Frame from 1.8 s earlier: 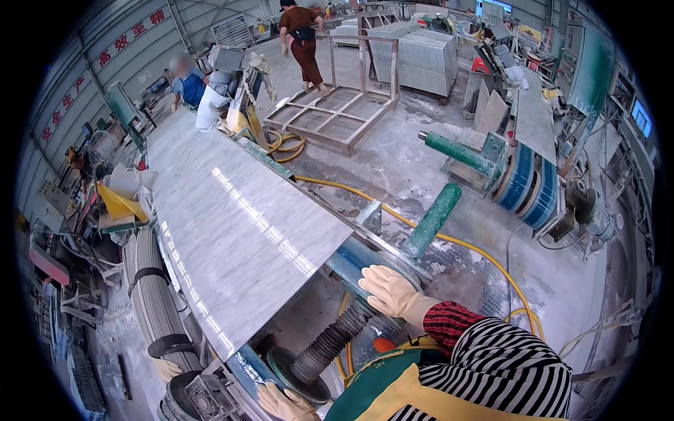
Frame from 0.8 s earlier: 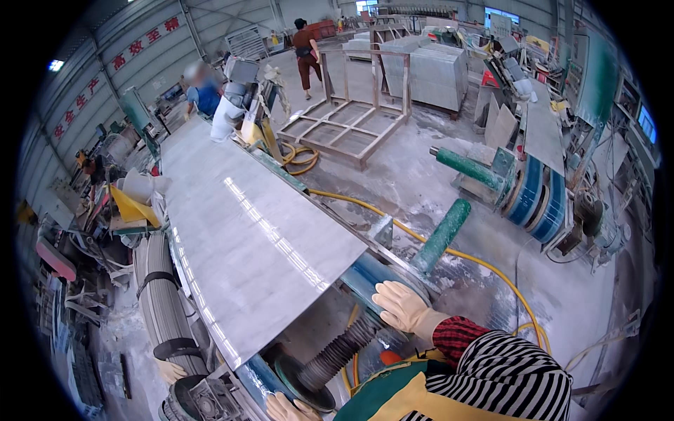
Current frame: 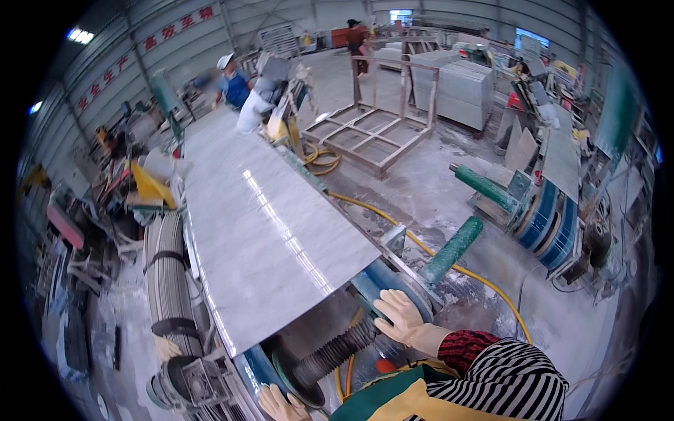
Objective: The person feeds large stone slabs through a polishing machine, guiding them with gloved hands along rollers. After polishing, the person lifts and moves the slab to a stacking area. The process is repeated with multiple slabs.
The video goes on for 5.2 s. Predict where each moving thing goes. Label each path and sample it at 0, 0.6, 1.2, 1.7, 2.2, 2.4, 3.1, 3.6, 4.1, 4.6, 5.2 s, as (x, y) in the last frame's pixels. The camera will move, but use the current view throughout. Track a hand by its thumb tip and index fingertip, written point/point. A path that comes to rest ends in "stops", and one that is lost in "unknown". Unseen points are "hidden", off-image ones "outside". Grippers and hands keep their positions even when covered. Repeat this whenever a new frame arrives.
grey-white polished marble slab: (292, 276) (291, 281) (331, 335) (345, 337) (393, 302) (439, 251) (552, 250) (557, 227) (558, 213) (559, 208) (557, 205)
left hand: (287, 396)/(269, 388) (294, 413)/(288, 404) (317, 372)/(307, 355) (299, 336)/(284, 334) (308, 351)/(285, 351) (361, 304)/(347, 310) (511, 247)/(499, 256) (522, 225)/(512, 234) (525, 218)/(519, 228) (528, 212)/(521, 221) (530, 213)/(523, 221)
right hand: (377, 321)/(375, 306) (308, 295)/(308, 298) (365, 356)/(360, 364) (374, 370)/(368, 376) (400, 358)/(393, 354) (449, 306)/(443, 299) (563, 255)/(559, 256) (565, 245)/(561, 251) (569, 247)/(562, 252) (562, 257)/(555, 268) (564, 258)/(557, 269)

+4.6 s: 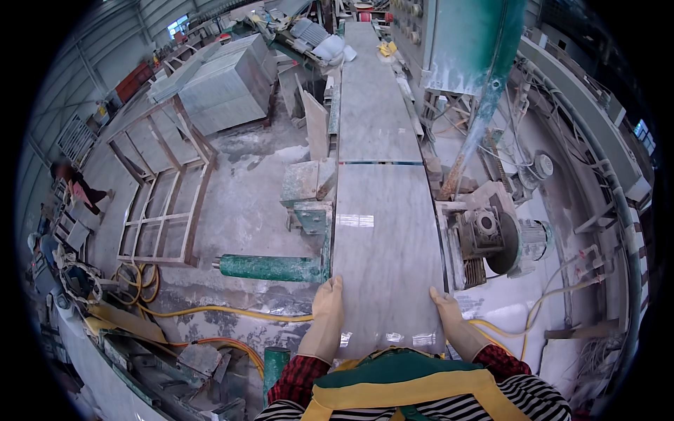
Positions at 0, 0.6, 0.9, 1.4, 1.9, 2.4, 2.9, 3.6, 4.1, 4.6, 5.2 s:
grey-white polished marble slab: (386, 250) (384, 243) (390, 239) (384, 220) (387, 208) (382, 206) (381, 230) (385, 236) (386, 232) stops
left hand: (338, 276)/(339, 282) (343, 268)/(342, 275) (353, 266)/(346, 272) (386, 259)/(376, 237) (386, 254)/(377, 231) (379, 249)/(374, 230) (320, 312)/(313, 299) (350, 309)/(364, 310) (348, 305)/(361, 308) (327, 336)/(339, 335) (324, 349)/(336, 348)
right hand: (431, 288)/(428, 295) (435, 279)/(433, 285) (437, 273)/(437, 276) (418, 252)/(419, 228) (414, 242)/(414, 218) (412, 230)/(412, 210) (337, 320)/(325, 306) (378, 314)/(364, 298) (379, 308)/(363, 293) (347, 310)/(337, 295) (348, 299)/(339, 292)

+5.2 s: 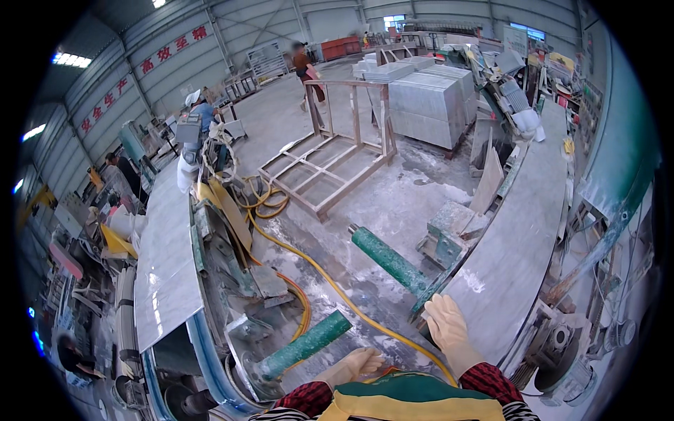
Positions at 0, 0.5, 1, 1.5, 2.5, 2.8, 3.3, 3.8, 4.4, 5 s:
grey-white polished marble slab: (497, 289) (501, 276) stops
left hand: (374, 347)/(381, 354) (393, 350)/(398, 356) (406, 346)/(408, 354) (397, 338)/(398, 345) (263, 327)/(264, 335) (223, 356)/(232, 355) (167, 389)/(167, 384) (169, 385)/(163, 377) (166, 387)/(161, 379) (179, 381)/(173, 372)
right hand: (432, 319)/(432, 308) (486, 358)/(485, 344) (481, 366)/(492, 348) (463, 342)/(476, 322) outside outside outside (211, 380)/(208, 371) (218, 360)/(217, 345) (231, 398)/(226, 386)

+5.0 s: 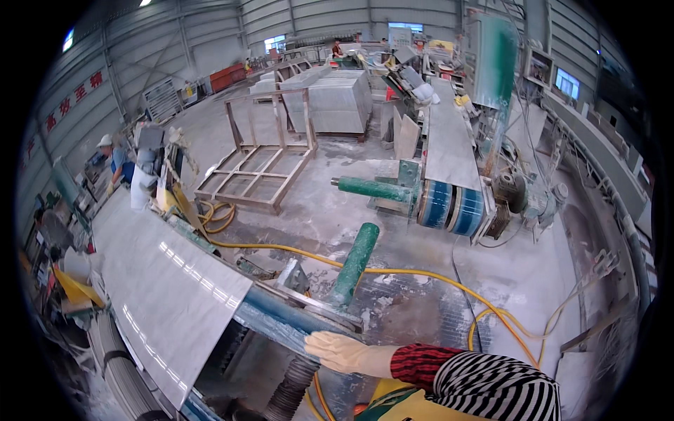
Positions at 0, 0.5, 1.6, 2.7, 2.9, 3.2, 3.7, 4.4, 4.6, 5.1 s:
left hand: (238, 401)/(223, 397) (261, 335)/(247, 335) (406, 126)/(407, 131) (438, 131)/(434, 128) (401, 178)/(397, 176) (386, 208)/(380, 202) (368, 276)/(360, 271) (286, 313)/(270, 304) (269, 303)/(255, 293) (267, 306)/(254, 297)
right hand: (322, 360)/(309, 349) (446, 250)/(444, 239) (505, 71)/(507, 61) (506, 72)/(508, 62) (502, 71)/(506, 64) (495, 75)/(498, 67) (449, 203)/(449, 192) (428, 255)/(429, 248) (431, 253)/(433, 255) (416, 259)/(419, 264)

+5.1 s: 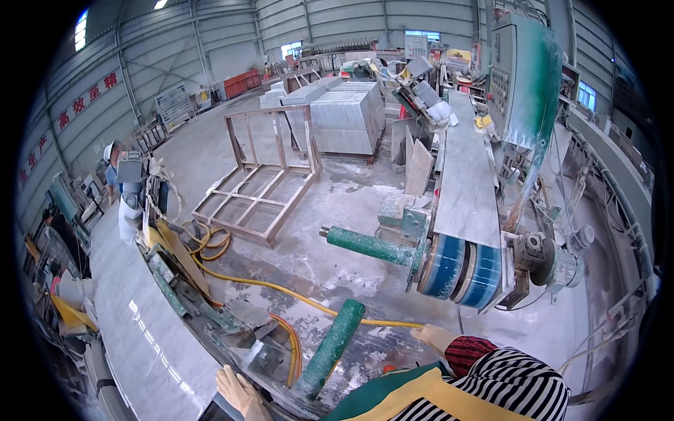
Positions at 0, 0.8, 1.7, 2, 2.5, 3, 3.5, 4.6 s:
left hand: (238, 376)/(224, 367) (245, 379)/(225, 369) (246, 382)/(226, 371) (248, 382)/(226, 371) (251, 384)/(229, 373) (249, 386)/(228, 376) (251, 375)/(234, 366) (250, 379)/(237, 368)
right hand: (409, 333)/(413, 334) (405, 348)/(410, 347) (403, 352)/(407, 352) (402, 352)/(406, 350) (406, 352)/(409, 351) (405, 351)/(407, 350) (406, 348)/(412, 347) (398, 351)/(401, 350)

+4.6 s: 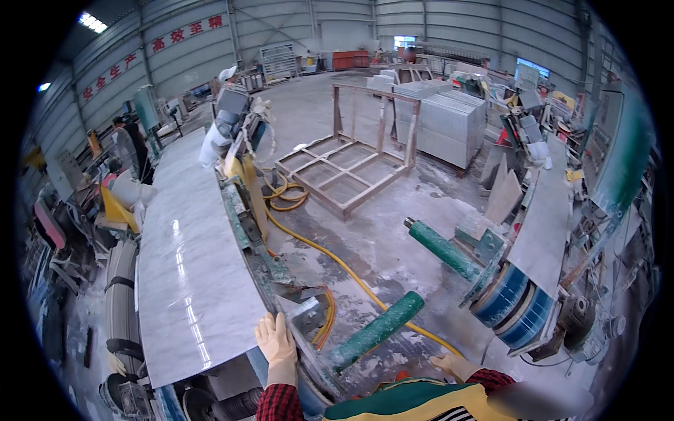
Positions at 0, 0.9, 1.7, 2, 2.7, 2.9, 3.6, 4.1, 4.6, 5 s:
left hand: (288, 330)/(280, 315) (292, 333)/(282, 318) (294, 335)/(283, 320) (295, 335)/(286, 320) (297, 339)/(286, 323) (297, 340)/(287, 324) (296, 343)/(282, 326) (286, 351)/(272, 336) stops
right hand: (430, 359)/(431, 360) (433, 362)/(434, 364) (430, 363)/(431, 363) (431, 365)/(433, 364) (428, 366)/(430, 368) (428, 366)/(430, 369) (424, 369)/(426, 370) (422, 369)/(422, 371) (435, 350)/(435, 353) (490, 283)/(490, 296)

